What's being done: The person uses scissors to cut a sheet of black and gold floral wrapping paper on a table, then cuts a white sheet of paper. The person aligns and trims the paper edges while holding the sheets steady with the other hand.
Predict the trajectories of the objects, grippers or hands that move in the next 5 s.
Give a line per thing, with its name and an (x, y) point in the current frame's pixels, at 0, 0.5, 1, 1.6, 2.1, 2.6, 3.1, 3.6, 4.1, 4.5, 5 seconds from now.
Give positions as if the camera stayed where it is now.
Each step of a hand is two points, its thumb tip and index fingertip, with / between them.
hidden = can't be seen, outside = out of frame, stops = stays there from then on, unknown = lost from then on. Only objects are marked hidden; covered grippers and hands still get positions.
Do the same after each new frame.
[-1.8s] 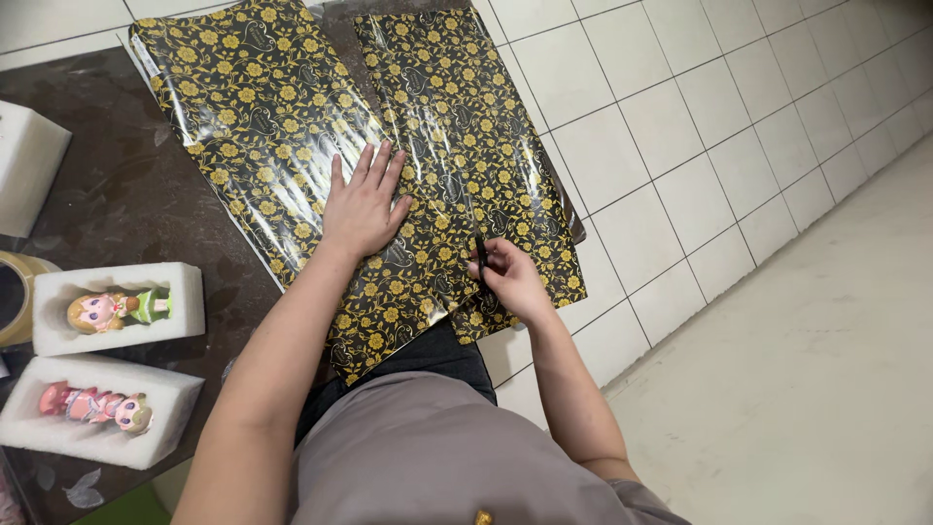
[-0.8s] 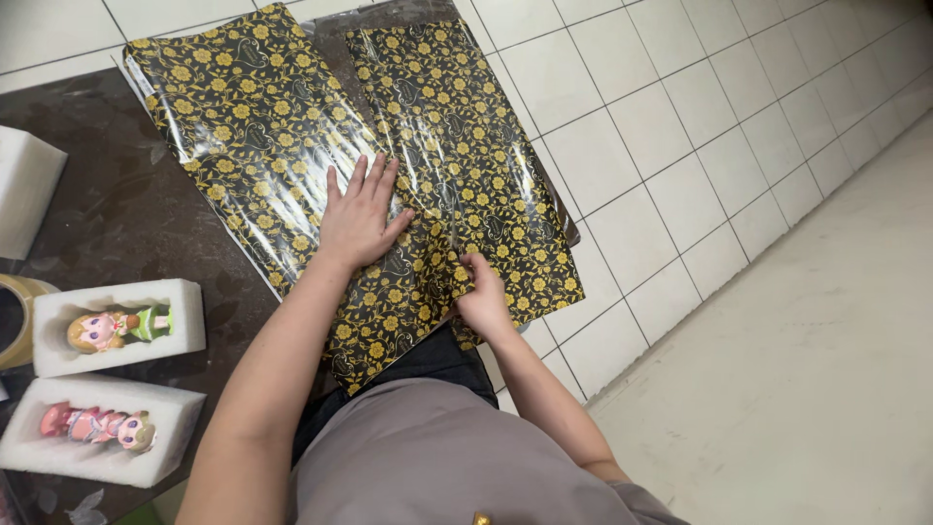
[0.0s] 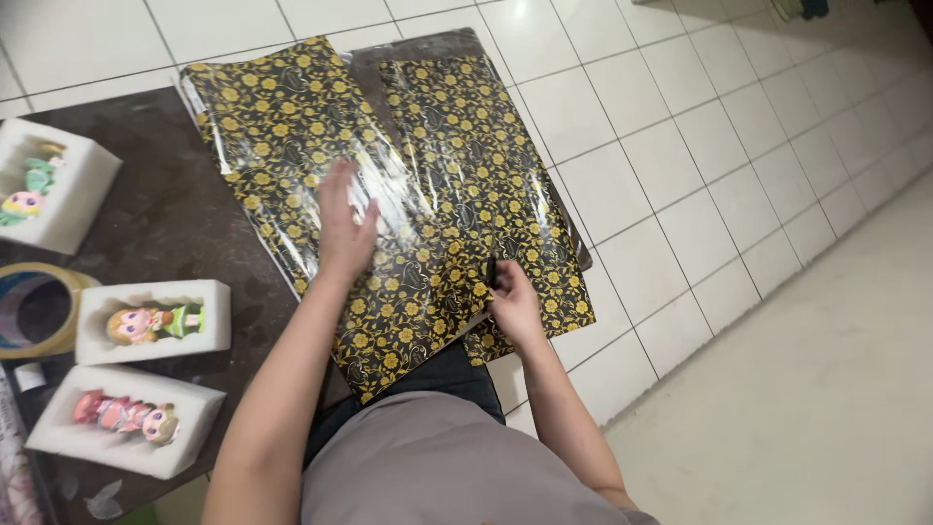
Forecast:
black-handled scissors: (491, 267) (365, 256) (316, 234) (344, 207) (352, 205) (483, 162) (558, 161) (496, 253) (446, 279) (445, 274) (439, 254)
black and gold floral wrapping paper sheet with white back: (350, 219) (342, 213) (363, 198) (393, 199) (397, 200) (377, 192) (404, 184) (395, 183) (389, 190) (387, 196) (381, 191)
left hand: (373, 198)/(352, 163) (281, 218)/(246, 208) (296, 210)/(306, 207) (319, 193)/(329, 198) (340, 207)/(336, 197) (270, 200)/(248, 172) (249, 204)/(235, 190) (264, 219)/(240, 201) (269, 230)/(246, 200) (262, 234)/(256, 206) (275, 250)/(252, 220)
right hand: (481, 289)/(489, 268) (354, 304)/(372, 253) (331, 265)/(340, 230) (335, 238)/(356, 217) (349, 235)/(356, 214) (480, 192)/(483, 163) (553, 185)/(562, 172) (502, 276)/(490, 276) (452, 292)/(453, 310) (448, 281)/(447, 300) (443, 265)/(440, 276)

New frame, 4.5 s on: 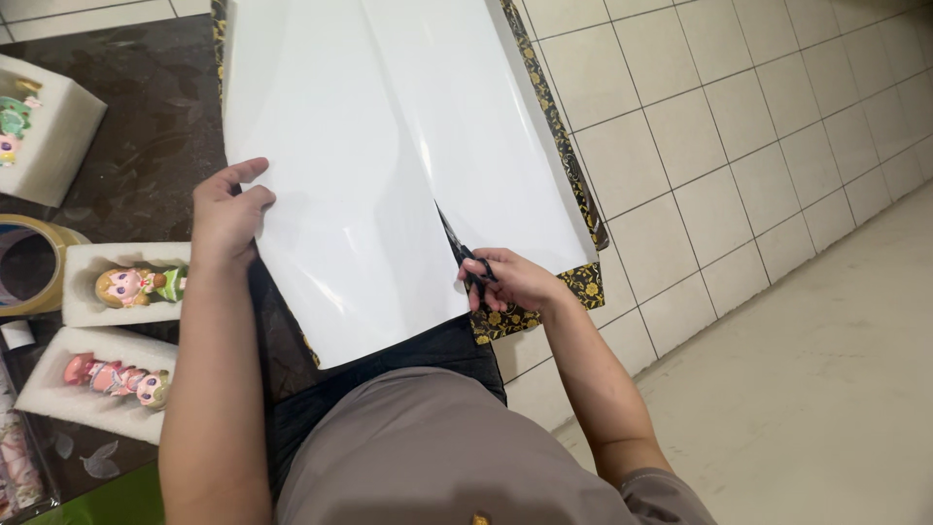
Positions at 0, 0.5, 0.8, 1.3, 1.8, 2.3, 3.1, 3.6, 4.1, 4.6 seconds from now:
black-handled scissors: (462, 252) (458, 231) (452, 219) (455, 208) (456, 202) (445, 192) (445, 183) (437, 161) stops
black and gold floral wrapping paper sheet with white back: (405, 163) (399, 157) (396, 151) (394, 133) (402, 126) (395, 107) (400, 106) (400, 99) stops
left hand: (270, 195)/(264, 164) (284, 214)/(260, 179) (285, 216)/(267, 178) (467, 313)/(454, 251) (450, 284)/(440, 256) (444, 248)/(432, 221) (440, 233)/(433, 215) stops
right hand: (465, 260)/(462, 280) (461, 243)/(457, 254) (453, 231)/(456, 241) (464, 220)/(459, 230) (465, 214)/(458, 225) (449, 206)/(452, 220) (443, 191)/(448, 202) (433, 169)/(437, 180) stops

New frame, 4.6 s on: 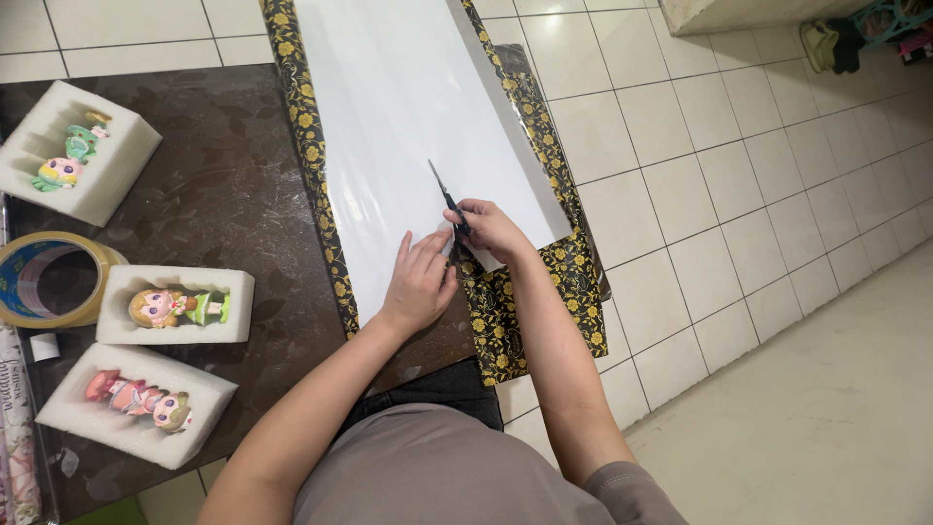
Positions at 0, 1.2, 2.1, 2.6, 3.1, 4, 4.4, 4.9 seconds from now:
black-handled scissors: (449, 201) (450, 200) (451, 222) stops
black and gold floral wrapping paper sheet with white back: (417, 149) (413, 153) (415, 171) (429, 152) (407, 166) stops
left hand: (452, 270)/(446, 256) (454, 284)/(447, 270) (455, 301)/(448, 292) (426, 172)/(440, 141) (417, 203)/(404, 152) stops
right hand: (447, 211)/(451, 218) (448, 212)/(451, 219) (445, 236)/(451, 243) stops

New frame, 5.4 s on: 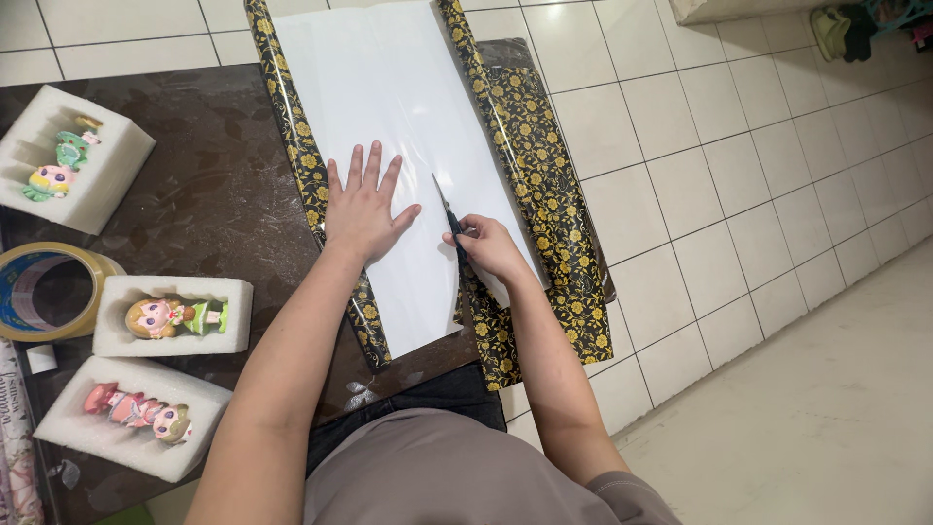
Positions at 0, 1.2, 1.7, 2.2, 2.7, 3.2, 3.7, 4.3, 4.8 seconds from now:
black-handled scissors: (449, 214) (443, 206) (444, 200) (445, 200) (446, 200) (446, 200) (447, 201) (443, 195) (443, 191)
right hand: (444, 237)/(452, 238) (439, 227)/(448, 228) (436, 220)/(447, 222) (438, 223)/(450, 225) (439, 222)/(449, 226) (439, 222)/(448, 225) (440, 223)/(450, 227) (435, 213)/(447, 220) (435, 212)/(446, 218)

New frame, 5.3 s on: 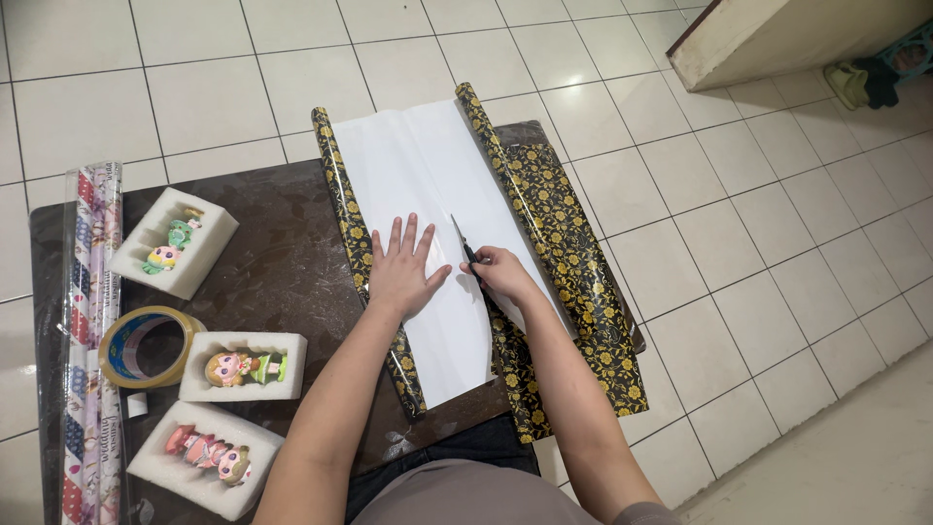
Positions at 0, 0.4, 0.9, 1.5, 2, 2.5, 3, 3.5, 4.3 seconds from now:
black-handled scissors: (465, 246) (465, 245) (464, 246) (465, 244) (463, 239) (463, 238) (458, 231) stops
left hand: (449, 268)/(430, 224) (450, 256)/(440, 219) (446, 233)/(438, 198) stops
right hand: (460, 267)/(471, 271) (460, 267)/(470, 270) (461, 266)/(472, 268) (461, 266)/(474, 267) (459, 262)/(472, 262) (457, 260)/(470, 260) (452, 251)/(466, 252) stops

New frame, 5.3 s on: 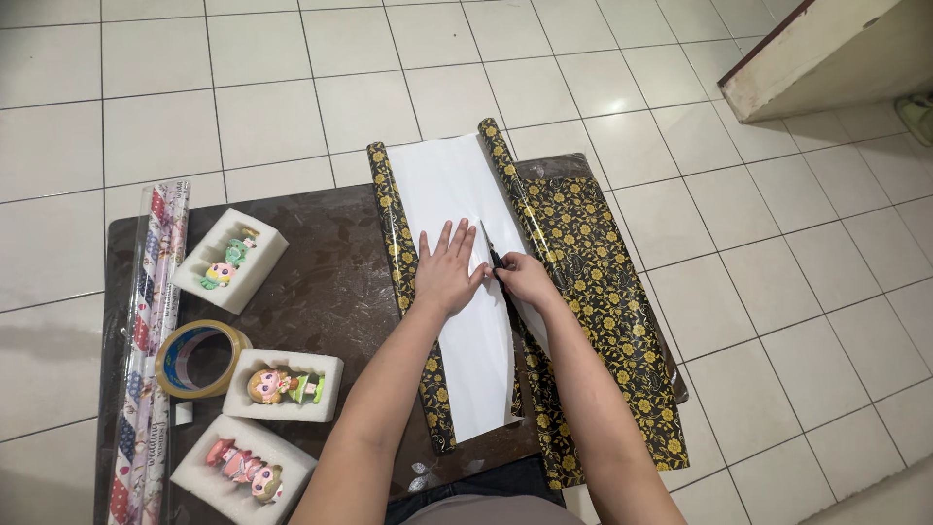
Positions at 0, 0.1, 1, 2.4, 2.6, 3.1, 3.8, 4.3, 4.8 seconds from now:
black-handled scissors: (493, 252) (494, 252) (491, 249) (487, 237) (487, 237) (483, 233) stops
right hand: (487, 271)/(500, 275) (487, 271)/(500, 274) (495, 268)/(500, 266) (482, 255)/(496, 255) (482, 257)/(497, 257) (478, 250)/(492, 253) (482, 248)/(490, 251) (478, 247)/(490, 252) (477, 242)/(488, 246)

